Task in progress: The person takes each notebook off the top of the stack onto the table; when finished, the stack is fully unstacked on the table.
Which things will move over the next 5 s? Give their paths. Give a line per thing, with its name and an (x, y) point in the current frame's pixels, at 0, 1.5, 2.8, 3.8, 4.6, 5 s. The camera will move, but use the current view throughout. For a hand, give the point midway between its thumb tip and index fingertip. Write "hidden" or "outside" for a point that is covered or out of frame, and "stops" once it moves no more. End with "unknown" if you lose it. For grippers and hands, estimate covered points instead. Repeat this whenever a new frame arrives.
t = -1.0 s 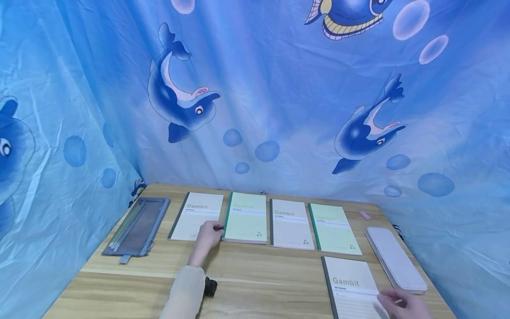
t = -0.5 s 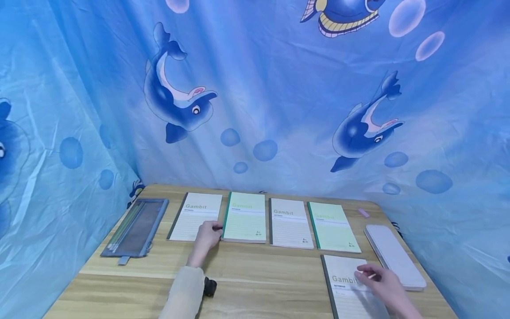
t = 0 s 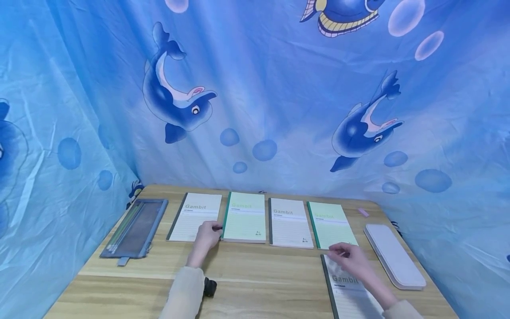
green Gambit notebook: (245, 217) (245, 217) (245, 216) (250, 218) (261, 223) (268, 226)
right hand: (326, 254) (266, 218) (256, 221) (264, 221) (274, 225) (281, 230)

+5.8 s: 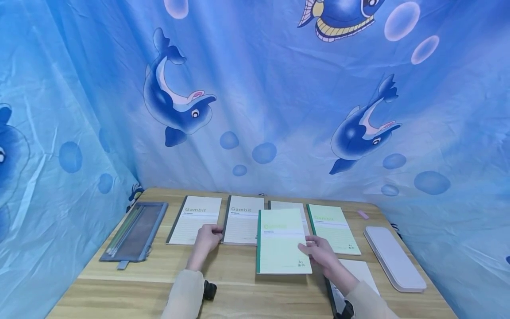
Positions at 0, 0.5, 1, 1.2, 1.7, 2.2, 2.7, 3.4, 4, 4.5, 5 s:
green Gambit notebook: (283, 240) (291, 259) (299, 278) (300, 283) (300, 288) stops
right hand: (298, 244) (308, 264) (314, 283) (317, 288) (318, 296) (318, 300) (317, 305) (318, 299) (299, 267) (285, 241) (272, 226)

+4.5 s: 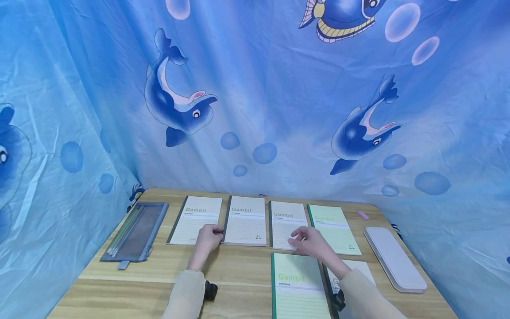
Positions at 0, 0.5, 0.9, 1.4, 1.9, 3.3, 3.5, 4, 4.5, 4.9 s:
beige Gambit notebook: (245, 220) (245, 220) (245, 220) (245, 220) (245, 220) (252, 222) (253, 224) (257, 230) (260, 240) (260, 256)
right hand: (286, 241) (273, 226) (266, 219) (257, 227) (256, 228) (265, 219) (267, 220) (270, 229) (275, 241) (274, 255)

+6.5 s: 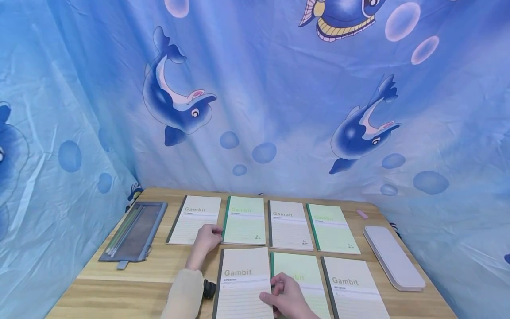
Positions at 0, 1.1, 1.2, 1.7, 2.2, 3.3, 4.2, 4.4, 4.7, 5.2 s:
left hand: (215, 237) (216, 237) (216, 237) (216, 237) (216, 238) (215, 238) (218, 233) (217, 226) (218, 220) (223, 223)
right hand: (260, 295) (264, 288) (266, 280) (268, 246) (263, 230) (259, 228) stops

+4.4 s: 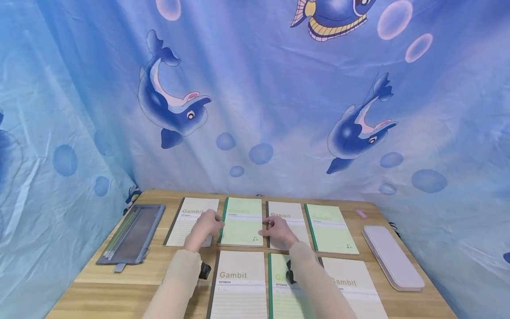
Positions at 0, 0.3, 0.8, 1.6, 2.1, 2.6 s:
green Gambit notebook: (241, 221) (241, 221) (242, 221) (241, 221) (227, 220) (218, 218)
left hand: (214, 227) (215, 221) (220, 225) (218, 223) (204, 220) (195, 215)

